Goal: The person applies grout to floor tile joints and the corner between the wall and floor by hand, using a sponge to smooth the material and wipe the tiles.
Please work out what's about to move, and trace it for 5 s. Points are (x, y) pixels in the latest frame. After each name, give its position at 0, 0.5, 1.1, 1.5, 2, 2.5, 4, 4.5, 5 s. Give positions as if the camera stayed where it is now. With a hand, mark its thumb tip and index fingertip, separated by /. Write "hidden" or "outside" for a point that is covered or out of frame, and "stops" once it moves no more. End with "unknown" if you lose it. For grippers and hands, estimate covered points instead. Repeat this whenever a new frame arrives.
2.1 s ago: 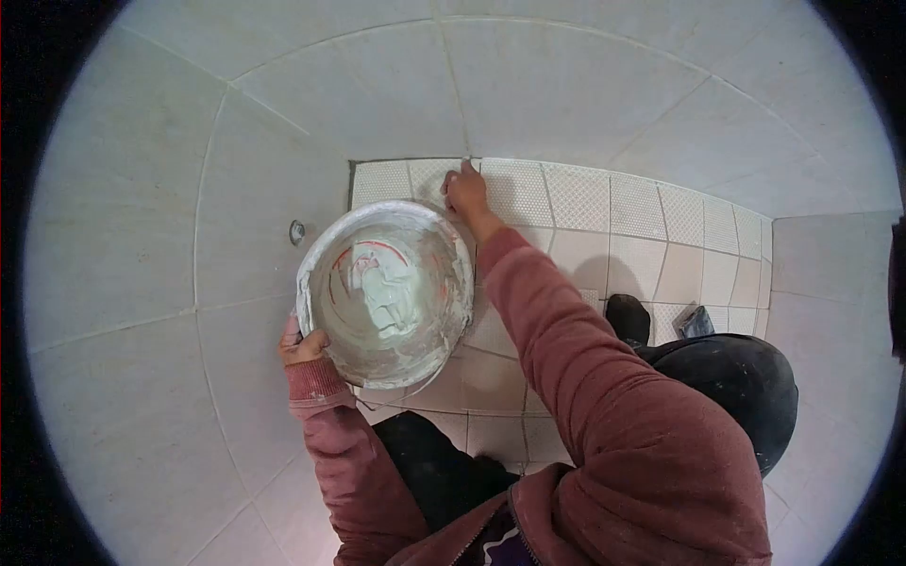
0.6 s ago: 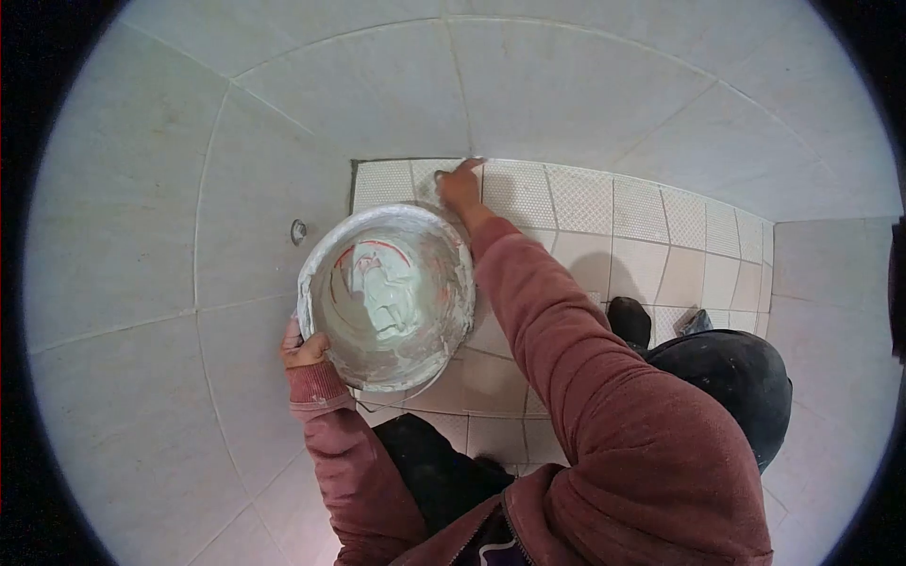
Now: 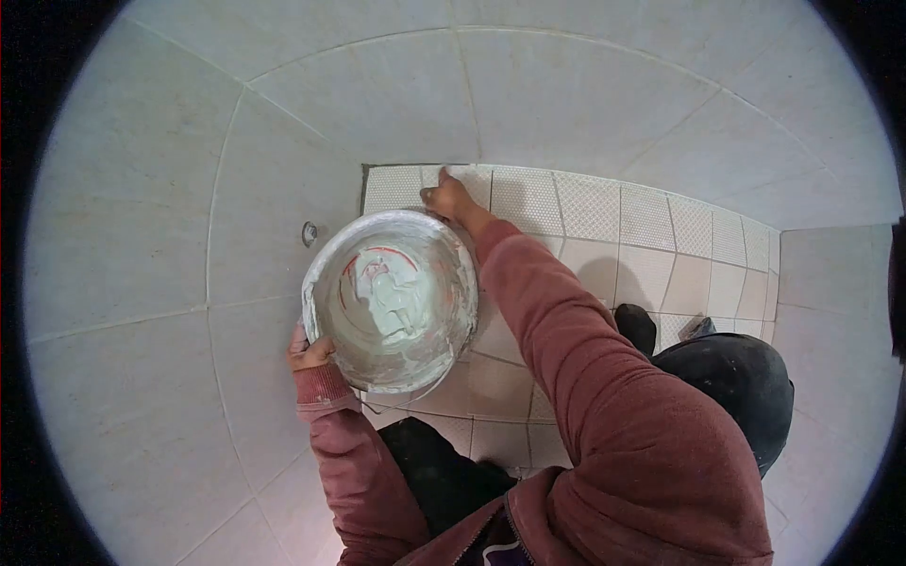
white grout bucket: (391, 300) (393, 295) (391, 314) (389, 321) (391, 325) (389, 339) (395, 339) stops
left hand: (328, 340)/(320, 307) (333, 330)/(326, 304) (328, 349)/(325, 316) (321, 362)/(317, 323) (324, 366)/(324, 333) (320, 373)/(322, 342) (328, 377)/(328, 336) stops
right hand: (426, 192)/(443, 165) (403, 311)/(404, 306) (463, 175)/(458, 179) (432, 176)/(458, 167) (448, 184)/(481, 172) (441, 177)/(477, 168) (444, 179)/(482, 170) (414, 177)/(450, 168) (451, 179)/(487, 171)

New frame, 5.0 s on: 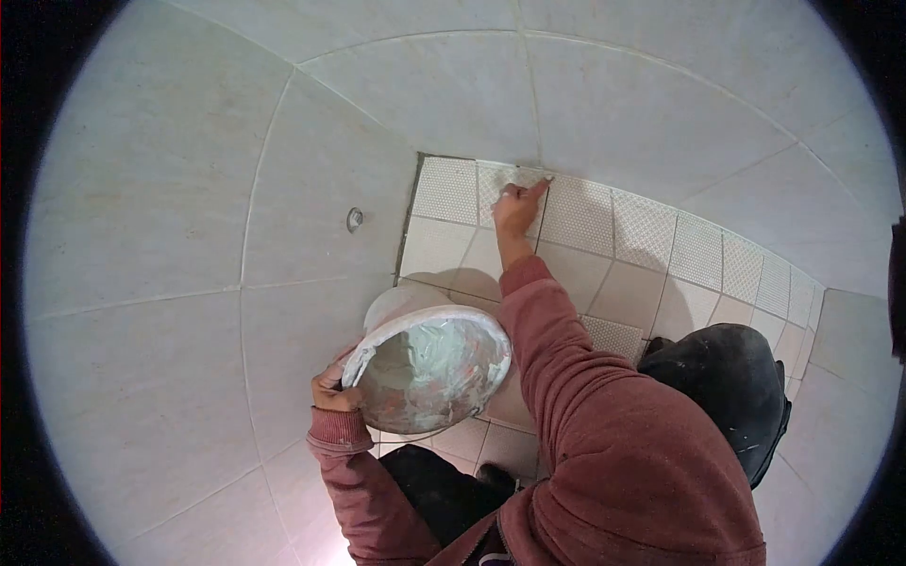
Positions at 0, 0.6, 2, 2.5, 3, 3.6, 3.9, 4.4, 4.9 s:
white grout bucket: (429, 361) (428, 361) (427, 361) (423, 359) (425, 362) (415, 355) (403, 350) (403, 356) (409, 358)
left hand: (356, 389)/(358, 350) (360, 392)/(363, 354) (356, 390)/(359, 352) (359, 398)/(365, 359) (364, 398)/(366, 362) (354, 389)/(352, 356) (356, 348)/(350, 324) (361, 340)/(354, 321) (370, 335)/(361, 315)
right hand: (502, 186)/(541, 180) (470, 175)/(510, 170) (466, 191)/(494, 167) (411, 172)/(419, 169) (446, 172)/(488, 167) (448, 195)/(439, 190) (477, 302)/(459, 290) (538, 364)/(502, 345) (511, 336)/(487, 312)

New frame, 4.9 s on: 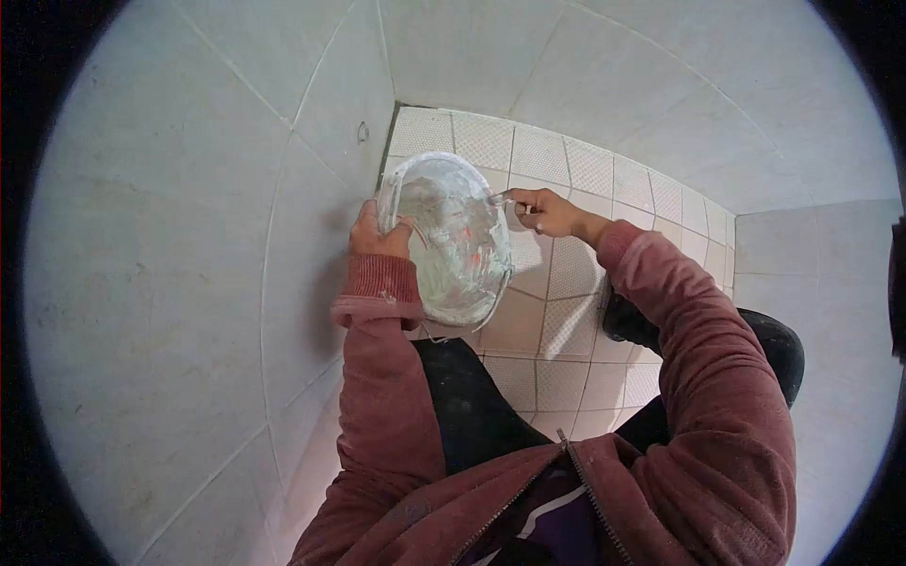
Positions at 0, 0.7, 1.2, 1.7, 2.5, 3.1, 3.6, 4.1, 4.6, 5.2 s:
white grout bucket: (446, 241) (445, 235) (453, 235) (463, 230) (459, 233) (461, 230) (444, 235) (436, 239) (439, 237) (445, 235)
left hand: (405, 220)/(389, 204) (402, 229)/(386, 215) (414, 268)/(405, 248) (425, 263)/(409, 226) (419, 266)/(406, 233) (423, 261)/(406, 218) (399, 268)/(386, 242) (388, 268)/(378, 244) stops
right hand: (526, 224)/(500, 207) (496, 153)/(473, 132) (421, 120)/(405, 106) (427, 126)/(403, 107) (421, 126)/(412, 120) (409, 118)/(408, 119) (434, 136)/(437, 139) (448, 255)/(424, 269) (457, 274)/(455, 280) (429, 122)/(410, 111)

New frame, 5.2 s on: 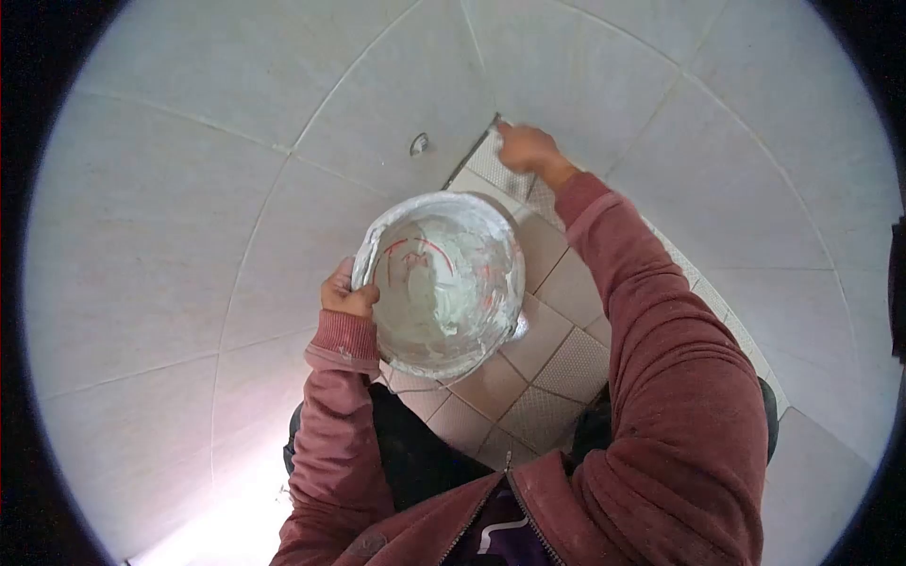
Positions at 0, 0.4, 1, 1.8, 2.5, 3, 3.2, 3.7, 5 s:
left hand: (373, 289)/(377, 263) (372, 291)/(379, 261) (372, 291)/(379, 260) (372, 292)/(379, 262) (371, 292)/(378, 256) (372, 290)/(377, 258) (372, 291)/(378, 258) (371, 291)/(377, 257) (374, 288)/(379, 241)
right hand: (506, 154)/(495, 134) (511, 150)/(511, 138) (508, 154)/(504, 141) (509, 143)/(506, 127) (512, 138)/(507, 128) (506, 141)/(494, 129) (516, 138)/(515, 130) (509, 134)/(504, 123) (486, 130)/(492, 130)

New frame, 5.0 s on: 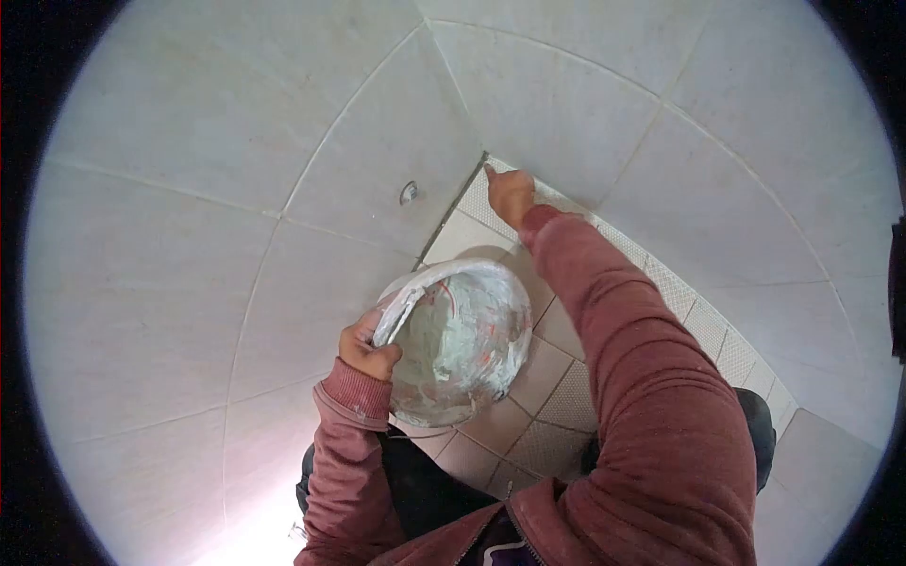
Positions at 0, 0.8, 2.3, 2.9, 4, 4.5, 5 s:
white grout bucket: (456, 341) (444, 340) (440, 380) (475, 376) (466, 350) stops
left hand: (395, 350)/(402, 303) (391, 351)/(400, 306) (393, 333)/(401, 300) (460, 409)/(481, 385) (475, 413)/(495, 383) (466, 415)/(493, 384) (487, 417)/(493, 385)
right hand: (498, 186)/(503, 186) (587, 236)/(589, 212) (544, 387)/(533, 376) (490, 210)/(496, 192) (479, 199)/(479, 180) (472, 205)/(474, 193) (473, 204)/(472, 203)

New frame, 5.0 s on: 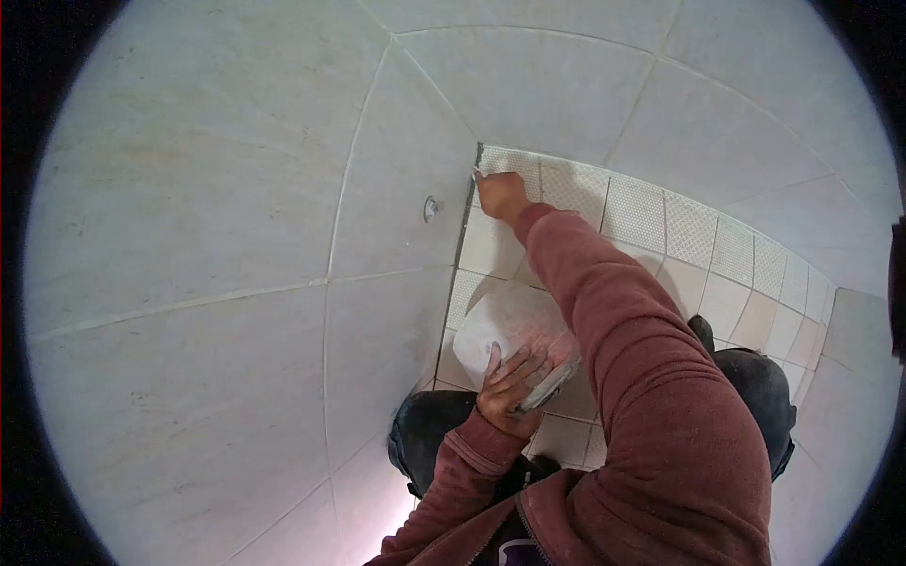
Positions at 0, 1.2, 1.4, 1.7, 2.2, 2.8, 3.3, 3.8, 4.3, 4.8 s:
white grout bucket: (515, 341) (551, 356) (573, 349) (658, 303) (646, 276) (667, 283) (677, 256) stops
dark rectangular grout sponge: hidden (759, 392) (759, 392) (753, 377) (747, 382) (648, 293) (729, 328) (537, 221) (493, 174) (495, 179)
left hand: (552, 395)/(551, 366) (483, 363)/(485, 331) (493, 356)/(498, 316) (579, 305)/(590, 271) (579, 262)/(589, 226) (633, 262)/(647, 228) (627, 258)/(622, 225) (508, 303)/(464, 285) (516, 313)/(462, 284) unknown
right hand: (487, 190)/(486, 189) (805, 330)/(807, 314) (781, 370)/(799, 359) (741, 402)/(766, 372) (744, 384)/(756, 371) (650, 312)/(645, 274) (729, 319)/(711, 268) (535, 228)/(530, 179) (487, 178)/(474, 163) (496, 188)/(478, 153)

